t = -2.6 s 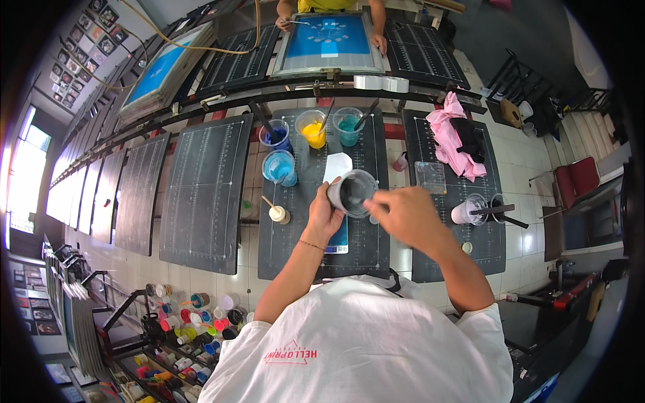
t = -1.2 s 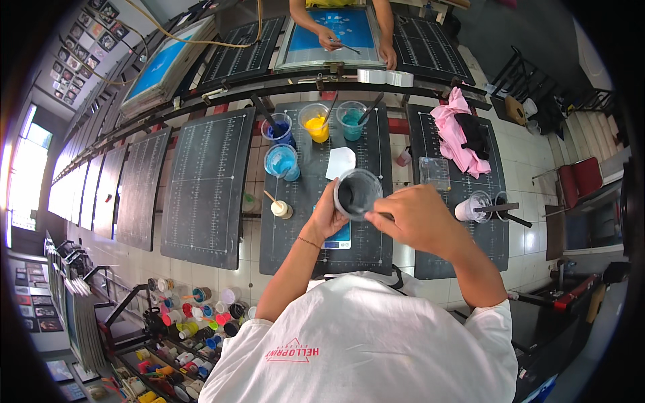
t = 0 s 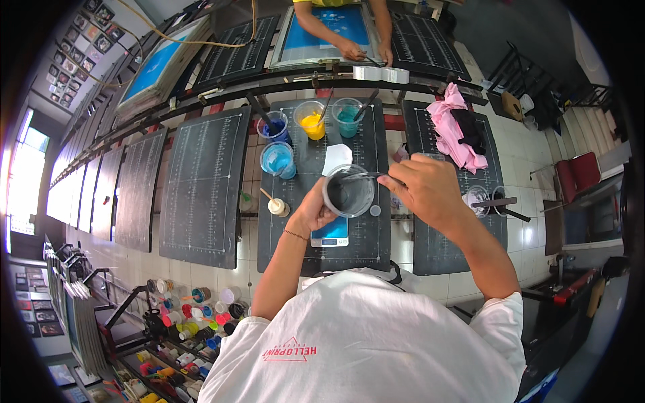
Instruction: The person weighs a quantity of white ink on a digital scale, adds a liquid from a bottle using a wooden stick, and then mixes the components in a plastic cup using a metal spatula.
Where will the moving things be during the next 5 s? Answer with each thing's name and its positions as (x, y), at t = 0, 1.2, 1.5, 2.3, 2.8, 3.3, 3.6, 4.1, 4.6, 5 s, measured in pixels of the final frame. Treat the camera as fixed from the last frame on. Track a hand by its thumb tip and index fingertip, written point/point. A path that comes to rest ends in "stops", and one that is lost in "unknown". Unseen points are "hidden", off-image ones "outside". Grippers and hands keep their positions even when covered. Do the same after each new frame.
clear plastic cup of gray ink: (349, 191) (361, 216) (355, 189) (359, 175) (358, 181) (354, 180) (358, 181) (351, 179) (352, 177) (356, 178)
metal spatula coated in gray ink: (371, 175) (369, 202) (377, 173) (382, 178) (388, 207) (405, 189) (397, 183) (420, 177) (397, 187) (404, 189)
left hand: (331, 176)/(346, 188) (353, 187)/(373, 196) (328, 171)/(346, 176) (333, 170)/(356, 173) (330, 171)/(348, 179) (327, 172)/(346, 178) (321, 172)/(340, 169) (312, 175)/(330, 169) (317, 173)/(335, 171) (323, 175)/(341, 175)
right hand: (380, 183)/(399, 184) (377, 204)/(399, 194) (389, 180)/(406, 186) (386, 187)/(404, 185) (407, 231)/(401, 209) (433, 202)/(438, 192) (419, 171)/(416, 192) (457, 165)/(453, 186) (424, 199)/(431, 194) (436, 213)/(438, 198)

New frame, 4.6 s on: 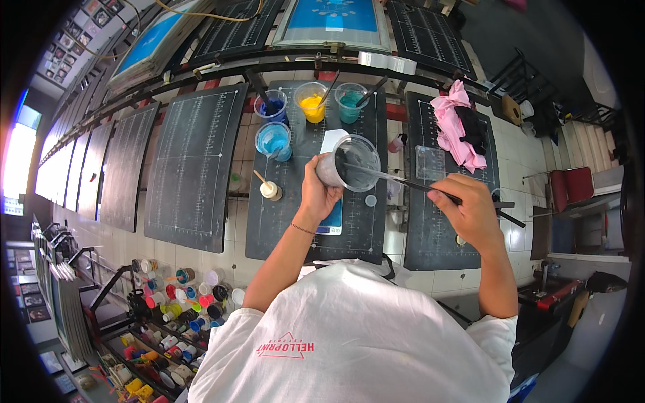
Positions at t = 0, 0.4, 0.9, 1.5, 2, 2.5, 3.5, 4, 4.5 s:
clear plastic cup of gray ink: (350, 164) (354, 166) (354, 167) (364, 170) (349, 163) (346, 168) (363, 191) (366, 196) (360, 179)
metal spatula coated in gray ink: (401, 180) (409, 184) (390, 192) (401, 187) (406, 187) (405, 176) (392, 181) (376, 190) (397, 173)
left hand: (313, 158)/(332, 157) (320, 160)/(338, 161) (323, 159)/(341, 165) (336, 163)/(353, 173) (319, 158)/(336, 166) (307, 152)/(326, 150) (341, 165)/(367, 172) (355, 181)/(374, 192) (325, 154)/(346, 162)
right hand: (429, 195)/(435, 191) (440, 212)/(443, 196) (428, 220)/(423, 204) (428, 212)/(422, 191) (450, 218)/(442, 197) (448, 192)/(454, 190) (410, 198)/(421, 197) (406, 201)/(408, 198) (410, 188)/(425, 194)

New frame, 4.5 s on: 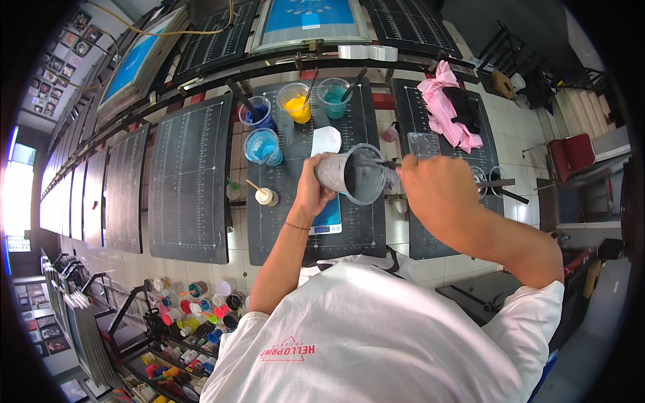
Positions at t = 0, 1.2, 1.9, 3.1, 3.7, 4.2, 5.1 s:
clear plastic cup of gray ink: (353, 173) (354, 175) (337, 164) (353, 186) (351, 172) stops
metal spatula coated in gray ink: (387, 164) (387, 164) (384, 177) (365, 200) (375, 193) (362, 198) (363, 196)
left hand: (314, 153)/(337, 158) (336, 159)/(362, 169) (290, 149)/(315, 146) (321, 153)/(345, 157) (316, 154)/(341, 157) (314, 153)/(339, 158) (313, 154)/(339, 152)
right hand: (402, 178)/(419, 182) (401, 172)/(415, 174) (404, 187)/(427, 204) (384, 206)/(405, 209) (395, 201)/(406, 202) (375, 206)/(399, 207) (390, 188)/(402, 189)

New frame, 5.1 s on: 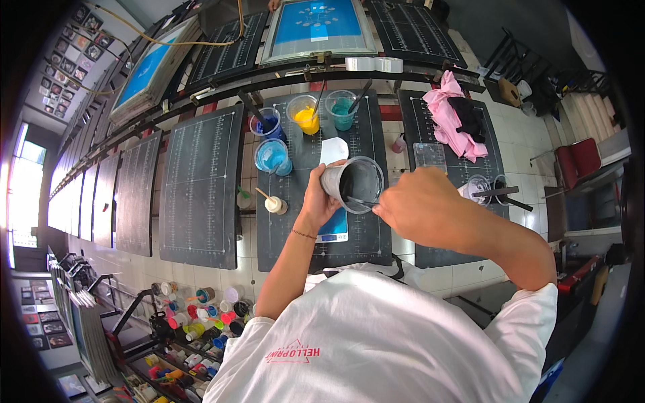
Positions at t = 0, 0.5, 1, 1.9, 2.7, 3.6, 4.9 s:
clear plastic cup of gray ink: (355, 184) (352, 179) (346, 176) (342, 185) (329, 193) (342, 194) (412, 193)
metal spatula coated in gray ink: (368, 204) (369, 182) (367, 160) (364, 175) (362, 187) (374, 188) (398, 172)
left hand: (321, 164)/(346, 162) (320, 164)/(344, 162) (316, 162)/(341, 165) (316, 162)/(341, 161) (316, 174)/(343, 163) (316, 177)/(341, 169) (421, 220)/(422, 190)
right hand: (393, 196)/(405, 197) (387, 190)/(405, 195) (388, 193)/(397, 189) (393, 188)/(396, 186) (394, 204)/(419, 211) (397, 195)/(409, 204) (455, 242)/(455, 245)

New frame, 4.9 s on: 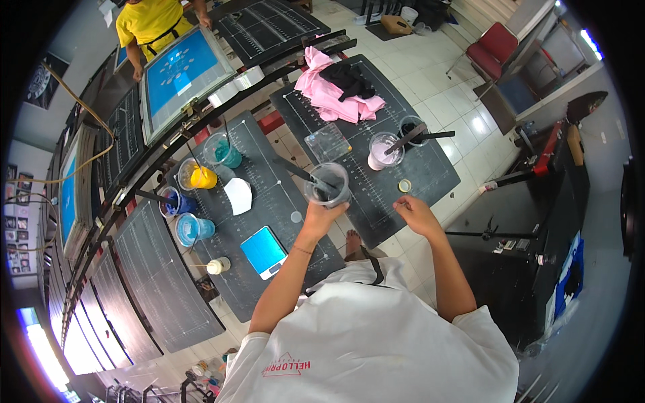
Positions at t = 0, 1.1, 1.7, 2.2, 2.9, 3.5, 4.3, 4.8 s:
clear plastic cup of gray ink: (328, 185) (349, 175) (352, 173) (355, 170) (375, 155) stops
metal spatula coated in gray ink: (304, 174) (325, 176) (329, 174) (331, 171) (357, 154) stops
plastic cup of black ink: (412, 131) (414, 131) (428, 128) stops
plastic cup of white ink: (385, 151) (385, 151) (385, 151) (387, 149) (404, 135) stops
bundle of pink and black cloth: (338, 87) (338, 87) (338, 87) (338, 87) (338, 87) (335, 87) (328, 61) (322, 61)
left hand: (347, 207)/(333, 179) (356, 189)/(340, 179) (358, 190)/(342, 177) (360, 187)/(343, 174) (377, 176)/(359, 157) (342, 121)/(351, 83) (325, 74)/(331, 60) (329, 168)/(320, 132)
right hand: (394, 205)/(398, 207) (392, 151)/(407, 128) (410, 143)/(419, 136) (371, 172)/(380, 149) (389, 160)/(401, 143) (424, 179)/(427, 166) (422, 194)/(423, 184) (410, 194)/(411, 180)

